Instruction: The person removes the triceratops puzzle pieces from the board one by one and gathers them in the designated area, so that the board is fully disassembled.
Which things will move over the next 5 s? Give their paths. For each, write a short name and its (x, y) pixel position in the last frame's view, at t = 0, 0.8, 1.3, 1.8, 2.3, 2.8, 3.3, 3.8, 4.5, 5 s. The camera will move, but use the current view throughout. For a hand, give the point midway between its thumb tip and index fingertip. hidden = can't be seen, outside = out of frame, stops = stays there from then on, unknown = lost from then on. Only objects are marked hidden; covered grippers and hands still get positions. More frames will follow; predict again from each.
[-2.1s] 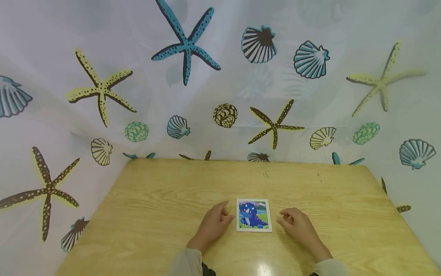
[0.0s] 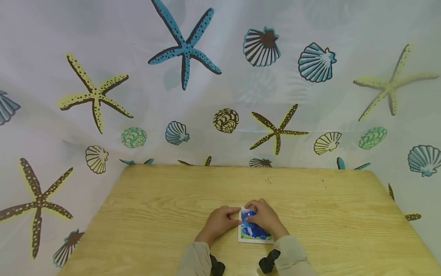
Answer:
pink and blue corner puzzle piece: (245, 212) (245, 212) (245, 213) (246, 212) (247, 212) (255, 205) (280, 207) (285, 210) stops
right hand: (231, 206) (231, 206) (231, 205) (232, 205) (235, 201) (243, 195) (264, 196) (269, 198) stops

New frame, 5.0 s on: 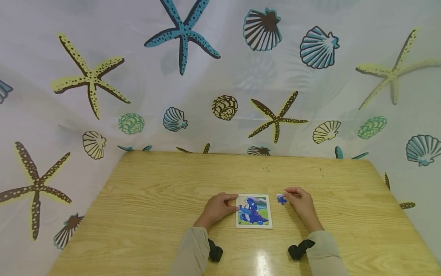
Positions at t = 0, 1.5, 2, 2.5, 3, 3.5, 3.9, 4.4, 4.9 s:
right hand: (267, 186) (237, 193) (236, 194) (235, 193) (234, 194) (234, 195) (234, 195) (234, 195) (237, 192)

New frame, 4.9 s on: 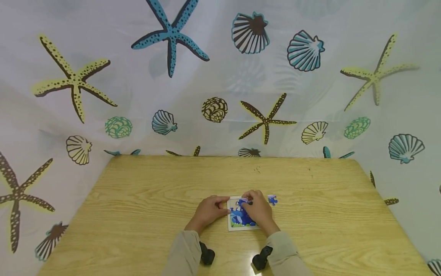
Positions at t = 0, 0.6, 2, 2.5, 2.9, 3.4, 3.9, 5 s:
dark blue edge puzzle piece: (244, 202) (249, 198) (282, 199) stops
right hand: (229, 194) (237, 188) (267, 189) (268, 187) (269, 186) (262, 186) (244, 190) (238, 196)

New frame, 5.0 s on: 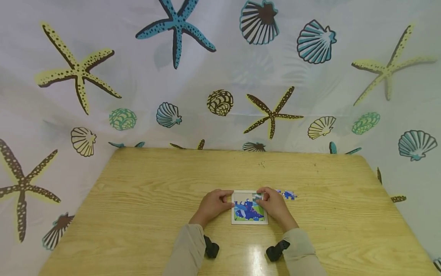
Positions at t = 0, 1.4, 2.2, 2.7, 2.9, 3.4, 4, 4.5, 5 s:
teal mountain corner puzzle piece: (257, 197) (257, 196) (268, 194) (290, 193) (298, 194) (304, 197) stops
right hand: (242, 191) (242, 190) (255, 183) (274, 182) (282, 183) (287, 186) (287, 187) (288, 187) (279, 182)

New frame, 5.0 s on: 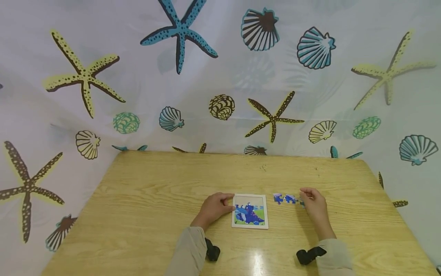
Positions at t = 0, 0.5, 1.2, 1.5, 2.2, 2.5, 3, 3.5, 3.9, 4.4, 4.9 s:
light blue edge puzzle piece: (240, 211) (240, 211) (240, 211) (240, 211) (240, 211) (240, 211) (240, 211) (240, 211) (240, 210) (237, 207) (214, 208)
left hand: (222, 194) (222, 195) (222, 194) (223, 195) (225, 203) (225, 203) (225, 202) (225, 202) (224, 199) (220, 196) (200, 198)
right hand: (281, 185) (249, 193) (237, 203) (237, 203) (239, 201) (240, 204) stops

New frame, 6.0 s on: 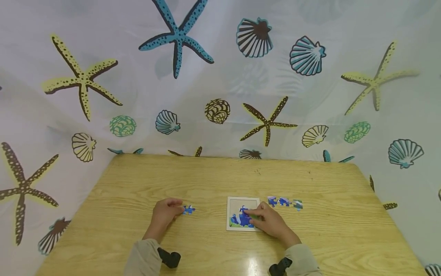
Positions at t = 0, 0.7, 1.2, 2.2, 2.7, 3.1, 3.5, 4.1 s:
dark blue interior puzzle piece: (244, 214) (244, 214) (244, 214) (244, 212) (243, 212) (244, 211) (242, 208) (203, 202)
left hand: (176, 198) (209, 200) (230, 204) (229, 206) (229, 206) (229, 205) (226, 201) (191, 194)

